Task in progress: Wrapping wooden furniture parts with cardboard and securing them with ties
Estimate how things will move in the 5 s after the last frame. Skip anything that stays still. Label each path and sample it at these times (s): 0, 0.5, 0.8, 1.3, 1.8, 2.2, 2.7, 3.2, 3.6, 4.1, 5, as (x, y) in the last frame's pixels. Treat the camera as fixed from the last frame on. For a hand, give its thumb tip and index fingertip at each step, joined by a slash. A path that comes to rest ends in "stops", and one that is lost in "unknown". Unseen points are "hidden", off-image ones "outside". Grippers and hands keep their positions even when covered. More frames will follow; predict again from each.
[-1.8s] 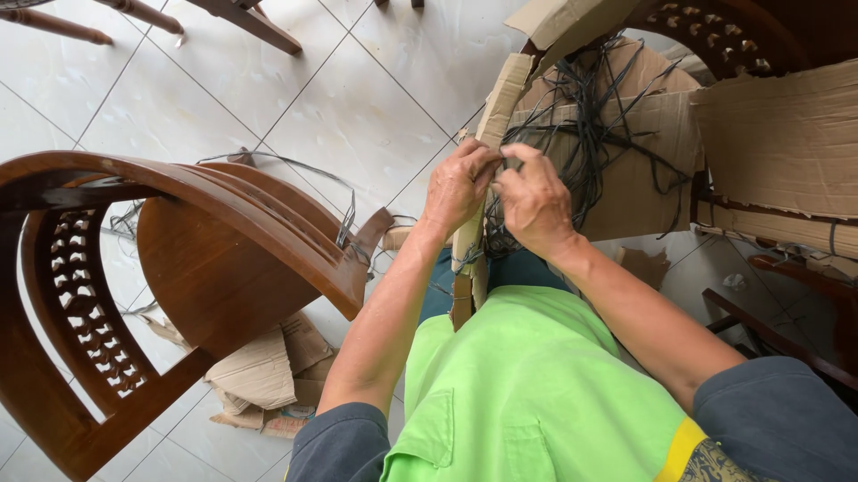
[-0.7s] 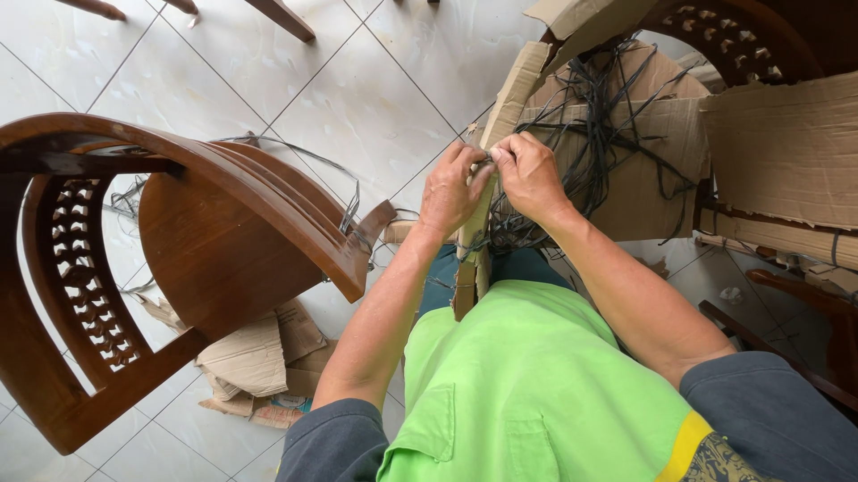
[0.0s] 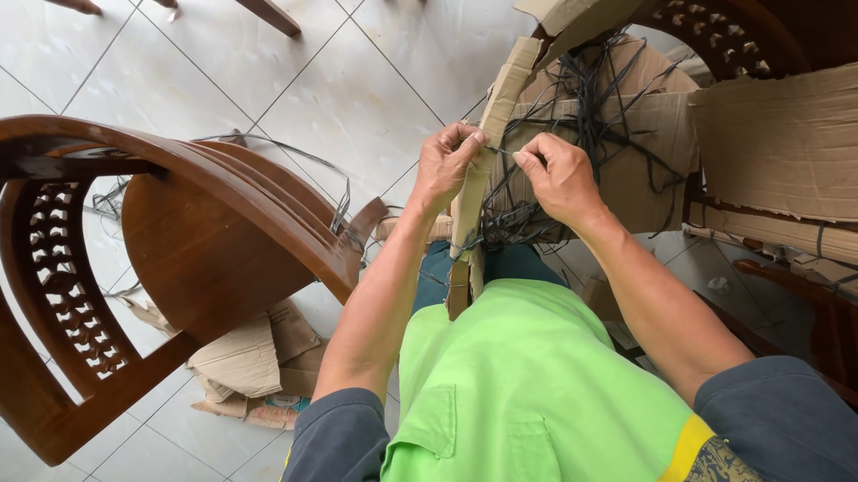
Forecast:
wooden armchair partly wrapped in cardboard: (611, 134) (611, 134) (611, 134) (611, 134) (611, 134) (611, 134) (611, 134) (611, 134) (611, 134) (627, 149) (601, 137)
black plastic tie: (496, 150) (484, 134) (481, 133) (481, 135) (481, 136) (482, 140) (483, 141) (484, 142) (492, 150) stops
left hand: (485, 136)/(490, 138) (489, 144)/(491, 142) (486, 140)/(487, 143) (480, 133)/(474, 128) (481, 146)/(473, 129) (475, 147)/(472, 140) (490, 148)/(477, 149) (466, 154)/(467, 151) (456, 173)/(444, 161) (515, 140)/(482, 94) (492, 133)/(464, 109)
right hand: (520, 151)/(526, 162) (500, 109)/(485, 114) (491, 127)/(487, 129) (485, 141)/(487, 138) (489, 139)/(485, 140) (487, 137)/(493, 146) (489, 134)/(489, 141) (497, 123)/(506, 134) (556, 199)/(555, 210) (591, 347)/(590, 357) (618, 148)/(614, 154)

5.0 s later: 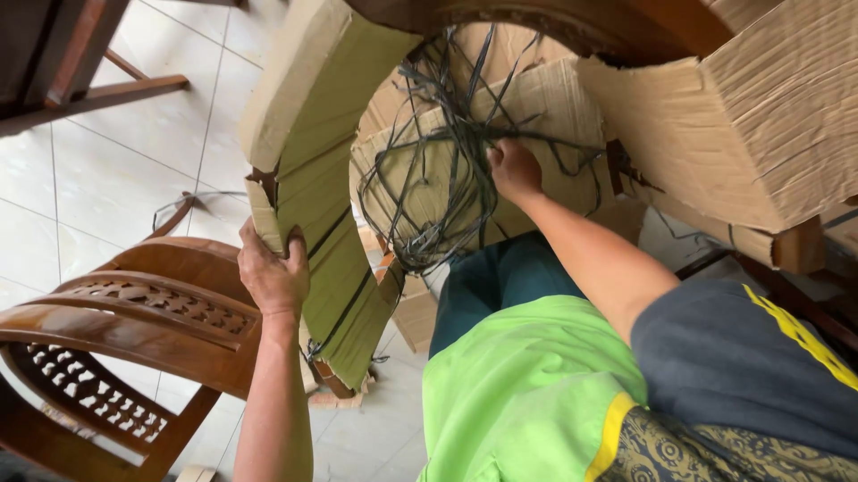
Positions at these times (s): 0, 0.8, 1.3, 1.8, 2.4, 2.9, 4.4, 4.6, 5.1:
black plastic tie: hidden (447, 303) (434, 310) (459, 290) (525, 332) (511, 337) (745, 353) (754, 330) (459, 275)
wide cardboard sheet with torn edge: (731, 127) (731, 127) (731, 127) (731, 127) (731, 127) (731, 127) (731, 127) (731, 127) (667, 100)
left hand: (297, 233)/(259, 219) (433, 249)/(447, 220) (299, 265)/(300, 245) (295, 269)/(292, 252) (526, 349)/(514, 312) (496, 356)/(486, 348) (735, 359)/(734, 302) (742, 340)/(718, 355) (470, 282)/(483, 297)
right hand: (490, 153)/(495, 154) (452, 325)/(451, 321) (537, 302)/(533, 315) (645, 264)/(627, 281) (571, 318)/(553, 327) (541, 331)/(565, 306) (802, 366)/(775, 367) (809, 321)/(789, 322) (748, 179)/(811, 128)

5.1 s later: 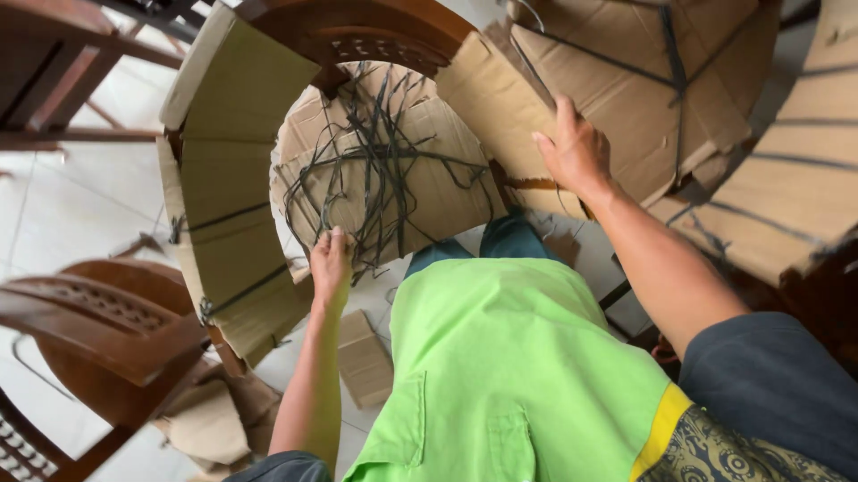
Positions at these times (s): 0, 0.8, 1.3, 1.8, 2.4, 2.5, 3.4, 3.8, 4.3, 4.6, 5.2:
black plastic tie: (330, 221) (481, 135) (475, 169) (461, 168) (424, 159) (421, 159) (438, 182) (422, 164) (416, 170) (414, 173) (408, 178)
wide cardboard sheet with torn edge: (503, 110) (515, 111) (520, 112) (541, 107) (530, 106) (528, 105) (551, 88) (537, 91) (511, 188) (469, 190) (499, 175)
left hand: (340, 229)/(352, 243) (491, 132)/(494, 138) (473, 169)/(473, 166) (472, 167)/(478, 167) (438, 162)/(461, 170) (437, 160)/(460, 170) (443, 177)/(458, 167) (437, 159)/(446, 168) (442, 184)/(463, 191) (445, 175)/(457, 179) (407, 164)/(409, 159)
right hand: (536, 138)/(556, 94) (550, 137)/(561, 109) (579, 131)/(580, 122) (635, 96)/(633, 99) (627, 111)/(625, 101) (626, 111)/(622, 100) (651, 97)/(650, 86) (663, 69)/(636, 51) (572, 209)/(568, 169) (591, 242)/(572, 222) (648, 189)/(600, 154)

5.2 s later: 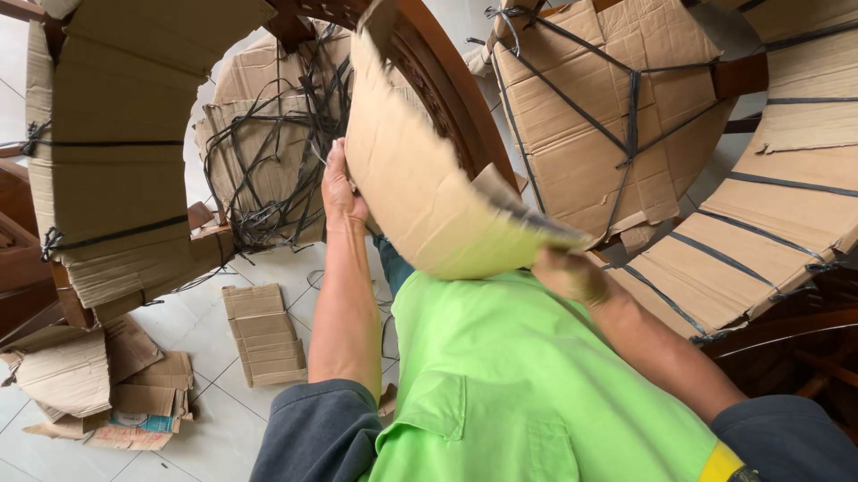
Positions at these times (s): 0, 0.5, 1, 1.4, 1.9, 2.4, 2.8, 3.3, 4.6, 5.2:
black plastic tie: (335, 163) (334, 127) (331, 115) (317, 93) (395, 141) (435, 148) (438, 148) (435, 143) (452, 121) (415, 131)
wide cardboard sheet with torn edge: (422, 187) (461, 123) (468, 132) (454, 138) (477, 129) (446, 131) (451, 121) (449, 114) (443, 96) (471, 114)
left hand: (337, 148)/(342, 143) (349, 117)/(348, 110) (352, 105)/(352, 99) (338, 84)/(339, 74) (393, 147)/(394, 138) (442, 144)/(438, 146) (447, 152)/(447, 156) (445, 146)/(445, 154) (461, 123)/(449, 111) (436, 122)/(416, 122)
right hand: (542, 246)/(510, 197) (658, 126)/(592, 110) (633, 144)/(565, 105) (576, 229)/(617, 233) (550, 166)/(556, 154) (492, 193)/(491, 182) (494, 183)/(496, 166) (493, 165)/(500, 132) (505, 168)/(513, 159) (564, 167)/(564, 173)

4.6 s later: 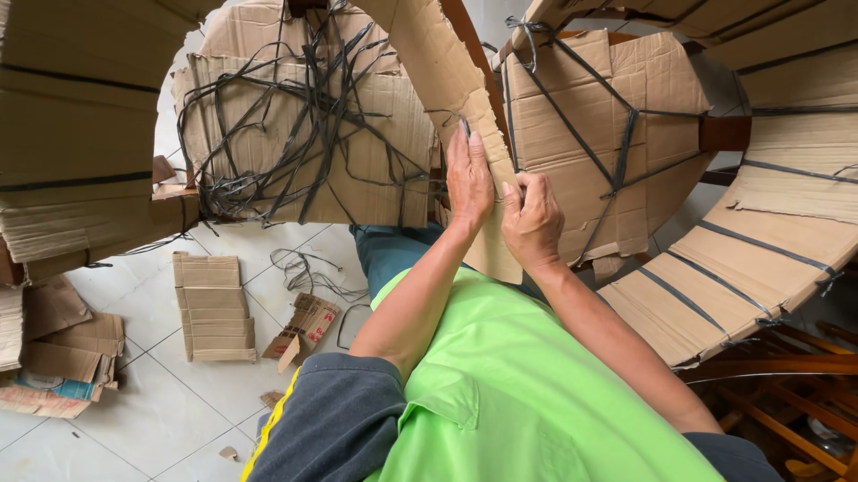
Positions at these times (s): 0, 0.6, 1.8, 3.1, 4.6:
black plastic tie: (464, 129) (424, 131) (403, 175) (335, 319) (262, 373)
wide cardboard sheet with torn edge: (459, 100) (475, 124) (656, 216) (655, 199) (655, 199)
left hand: (474, 133)/(461, 117) (448, 126)/(425, 122) (401, 190)/(408, 189) (249, 396)/(261, 391) (262, 398)/(273, 402)
right hand: (509, 185)/(518, 178) (567, 195)/(566, 201) (710, 252)/(714, 245) (423, 238)/(420, 254) (245, 307)/(252, 290)

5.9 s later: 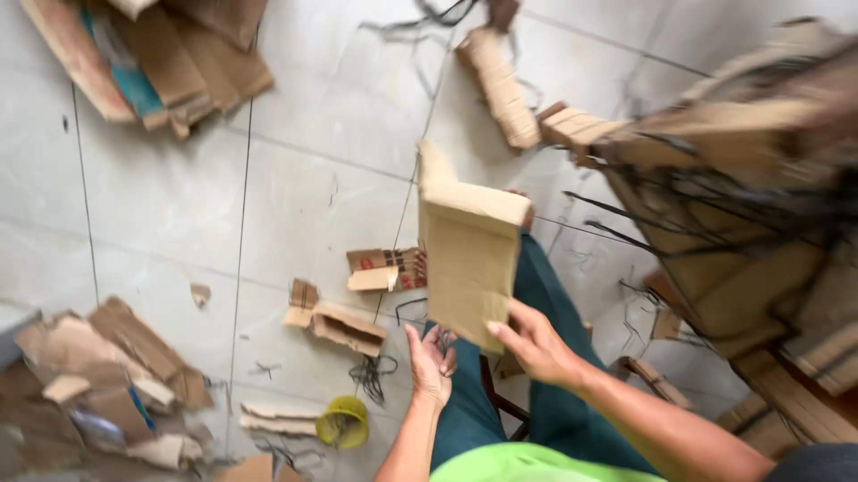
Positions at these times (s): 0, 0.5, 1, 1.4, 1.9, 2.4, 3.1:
black plastic tie: (440, 341) hidden hidden hidden hidden outside outside
folded creased cardboard strip: (469, 254) (575, 333) outside outside outside outside outside
left hand: (411, 326)/(451, 328) (536, 410)/(537, 407) outside outside outside outside outside
right hand: (490, 324)/(473, 301) outside outside outside outside outside outside

